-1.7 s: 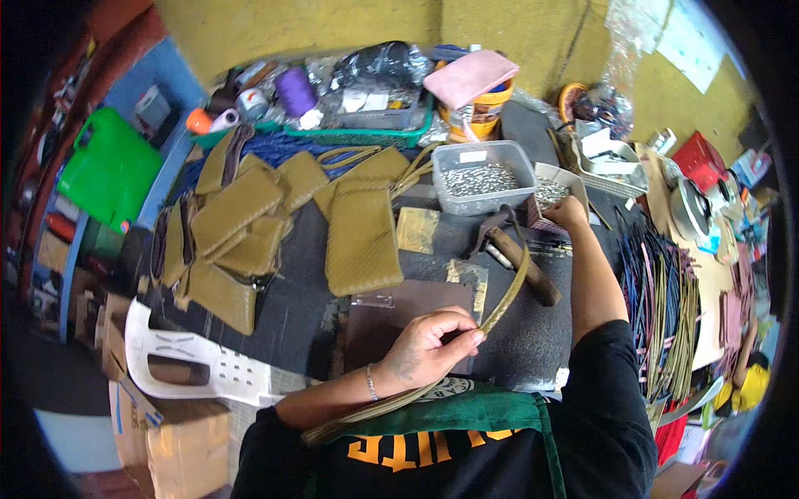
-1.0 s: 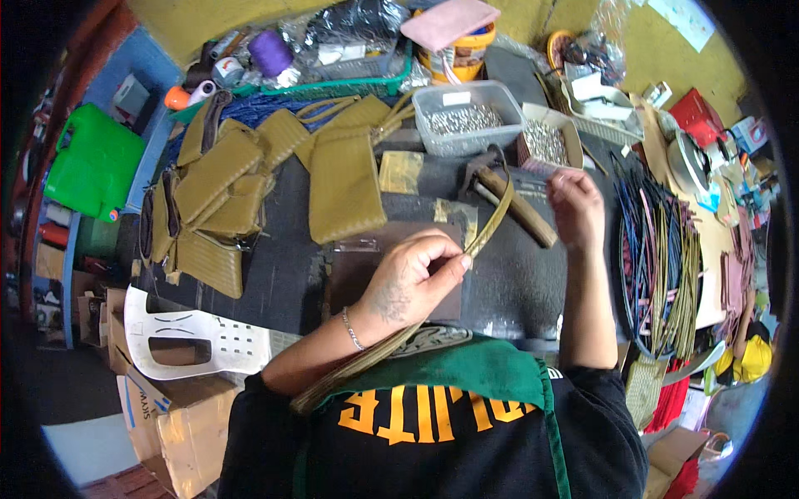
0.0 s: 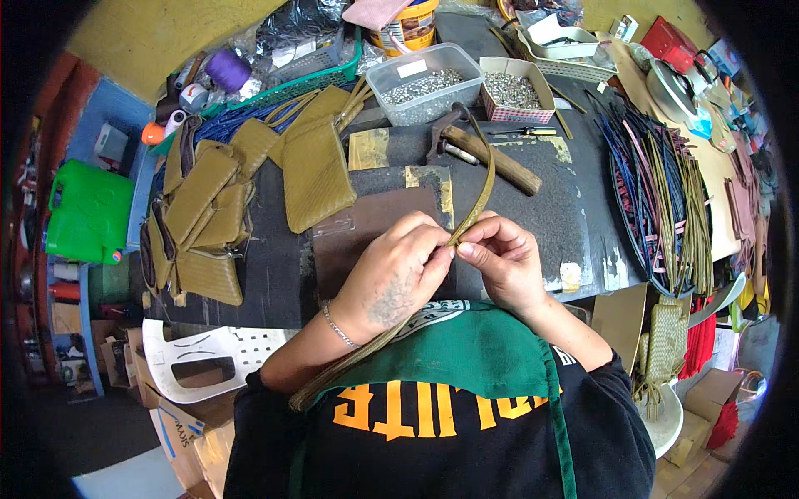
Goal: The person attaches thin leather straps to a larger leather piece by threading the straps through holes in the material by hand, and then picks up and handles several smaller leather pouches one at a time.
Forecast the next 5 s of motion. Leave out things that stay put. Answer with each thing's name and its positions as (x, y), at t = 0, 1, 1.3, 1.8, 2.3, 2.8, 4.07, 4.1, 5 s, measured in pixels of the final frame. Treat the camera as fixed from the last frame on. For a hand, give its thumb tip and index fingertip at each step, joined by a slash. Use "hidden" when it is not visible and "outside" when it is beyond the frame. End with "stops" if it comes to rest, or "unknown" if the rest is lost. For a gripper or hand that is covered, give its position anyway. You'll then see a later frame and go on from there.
thin olive leather strap: (491, 172) (523, 230) (603, 241) (607, 330) (605, 339) (625, 316) (592, 189) (590, 184) (621, 325)
olive leather zip pouch: (350, 364) (347, 385) (351, 369) (345, 375) (342, 379) (340, 380) (352, 362) (353, 362) (348, 378)
left hand: (452, 255)/(443, 244) (485, 327)/(476, 319) (469, 297)/(463, 290) (452, 293)/(454, 285) (448, 292)/(449, 279) (461, 303)/(460, 280) (421, 271)/(422, 252) (421, 270)/(421, 251) (445, 294)/(456, 277)
right hand: (463, 248)/(470, 240) (500, 147)/(501, 138) (512, 180)/(509, 172) (485, 284)/(488, 272) (481, 294)/(486, 284) (475, 291)/(501, 264) (434, 109)/(437, 103) (431, 109)/(434, 103) (468, 272)/(461, 263)

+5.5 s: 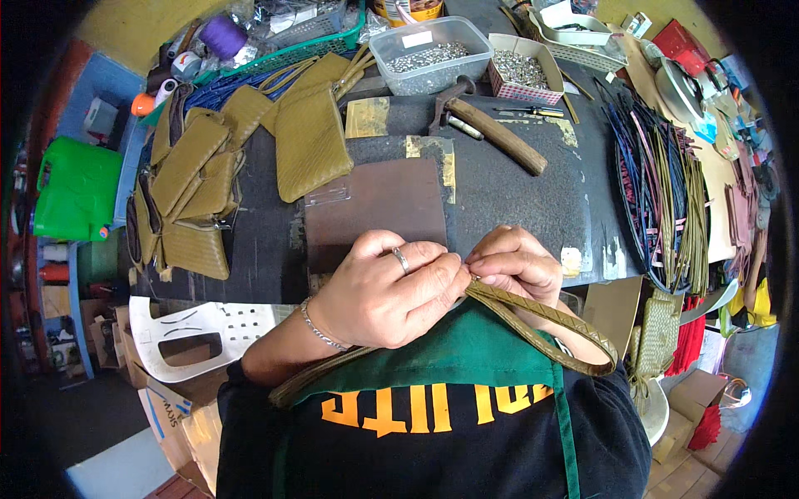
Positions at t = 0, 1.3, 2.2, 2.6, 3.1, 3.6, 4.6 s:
thin olive leather strap: (612, 362) (628, 187) (327, 78) (342, 65) (362, 60) stops
olive leather zip pouch: (335, 364) (347, 350) (281, 324) (315, 142) (320, 127) stops
olive leather zip pouch: (188, 162) (188, 162) (188, 162) (188, 162) (192, 153) (208, 101) (396, 224)
left hand: (454, 287)/(455, 275) (463, 269)/(470, 208) (303, 175)/(328, 169) (317, 55)/(302, 38) (192, 163)/(163, 172) (218, 166)/(198, 163) (417, 176)/(427, 143)
right hand: (479, 279)/(475, 269) (458, 251)/(457, 240) (476, 219)/(478, 185) (466, 221)/(472, 206) (471, 222)/(474, 212) (490, 206)/(488, 194) (444, 152)/(442, 129)

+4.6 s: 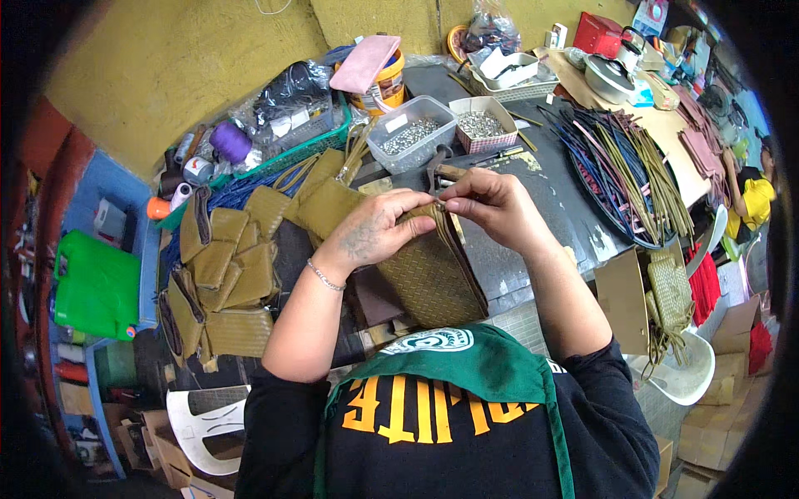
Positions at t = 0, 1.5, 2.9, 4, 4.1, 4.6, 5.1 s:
olive leather zip pouch: (431, 266) (395, 300) (382, 317) (374, 333) (372, 336) (384, 326) (387, 311)
left hand: (437, 227)/(435, 205) (381, 256)/(400, 252) (443, 259)/(436, 255) (447, 256)/(451, 272) (444, 257)/(449, 272) (427, 264)/(447, 242) (425, 254)/(434, 236)
right hand: (449, 208)/(442, 193) (449, 250)/(440, 238) (642, 227)/(648, 224) (525, 152)/(521, 147) (528, 150)/(522, 144) (538, 156)/(531, 139) (538, 151)/(534, 134)

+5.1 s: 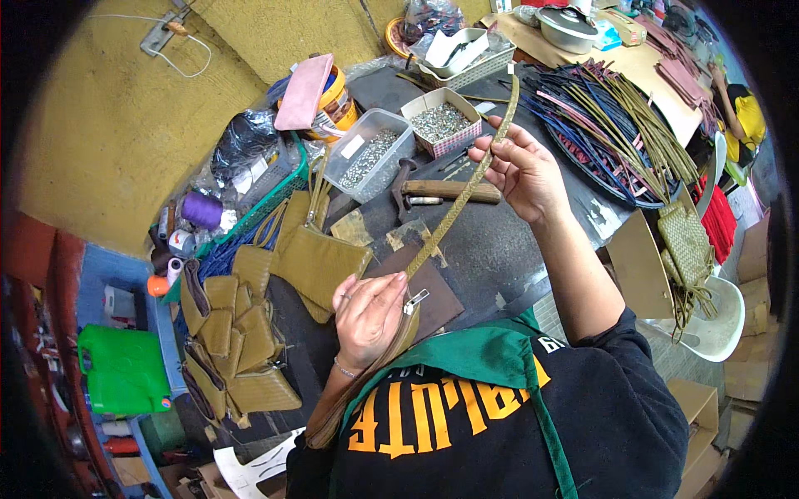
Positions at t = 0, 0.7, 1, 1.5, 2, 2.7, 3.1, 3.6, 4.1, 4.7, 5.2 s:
thin olive leather strap: (471, 187) (466, 204) (469, 204) (453, 213) (450, 214) (443, 223) (445, 223) (447, 217) (451, 224) stops
left hand: (401, 292)/(402, 275) (360, 287)/(355, 272) (364, 287)/(358, 273) (359, 281)/(350, 264) (353, 283)/(345, 261) (355, 277)/(346, 257) (353, 277)/(344, 257) (368, 285)/(365, 278) (366, 282)/(361, 267) (366, 282)/(360, 266) (359, 287)/(352, 271)
right hand: (500, 142)/(493, 121) (534, 148)/(533, 140) (538, 148)/(537, 140) (547, 147)/(545, 142) (546, 152)/(543, 147) (552, 154)/(547, 148) (552, 157)/(547, 151) (558, 160)/(550, 145) (560, 160)/(554, 144) (560, 161)/(554, 146) (555, 164)/(550, 147)

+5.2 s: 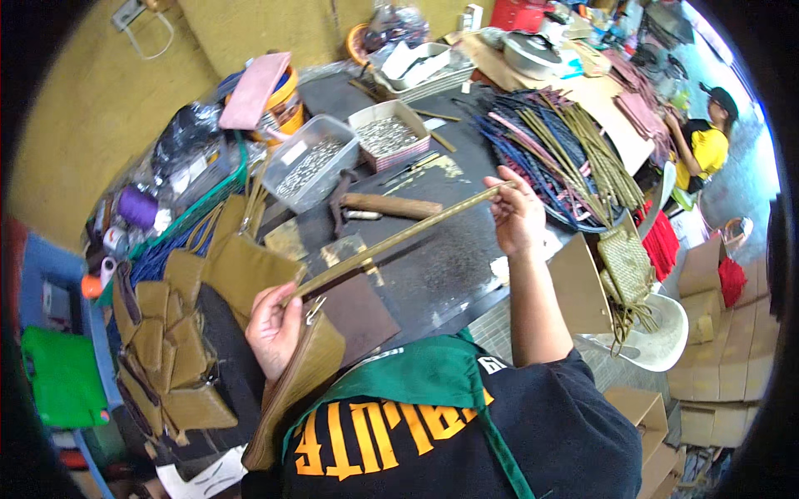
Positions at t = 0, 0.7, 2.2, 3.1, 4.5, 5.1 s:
olive leather zip pouch: (297, 380) (306, 382) (319, 398) (314, 390) stops
thin olive leather strap: (397, 238) (439, 252) (454, 235) (453, 235) stops
left hand: (296, 301)/(289, 284) (336, 316)/(340, 308) (368, 339)/(364, 336) (359, 324)/(361, 316) (358, 323)/(360, 315) unknown
right hand: (505, 185)/(501, 169) (510, 165)/(503, 154) (533, 150)/(518, 134) (533, 141)/(534, 150) (542, 141)/(536, 145) (540, 143)/(538, 151)

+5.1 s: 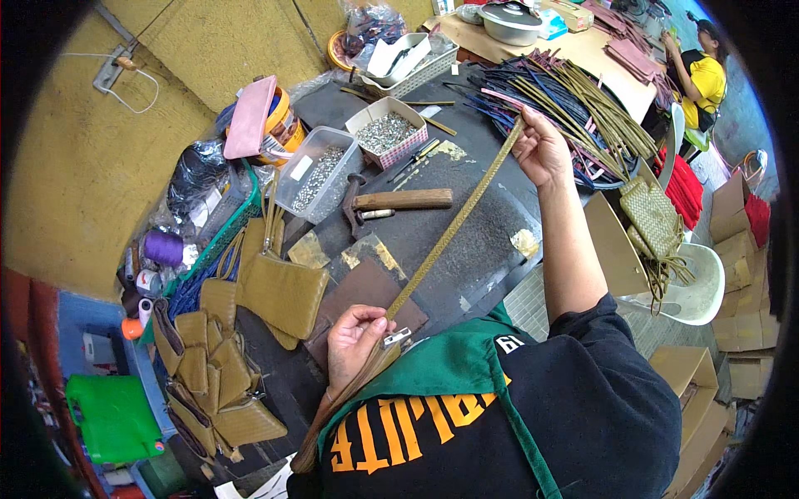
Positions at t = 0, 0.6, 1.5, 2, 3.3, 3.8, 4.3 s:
thin olive leather strap: (457, 220) (456, 222) (468, 226) (468, 226) (461, 231) (461, 250) (457, 250)
right hand: (528, 108)/(529, 117) (530, 111)/(525, 112) (568, 124)/(569, 104) (569, 126)/(570, 106) (564, 134)/(564, 117) (571, 168)/(570, 152) (562, 169)/(561, 154)

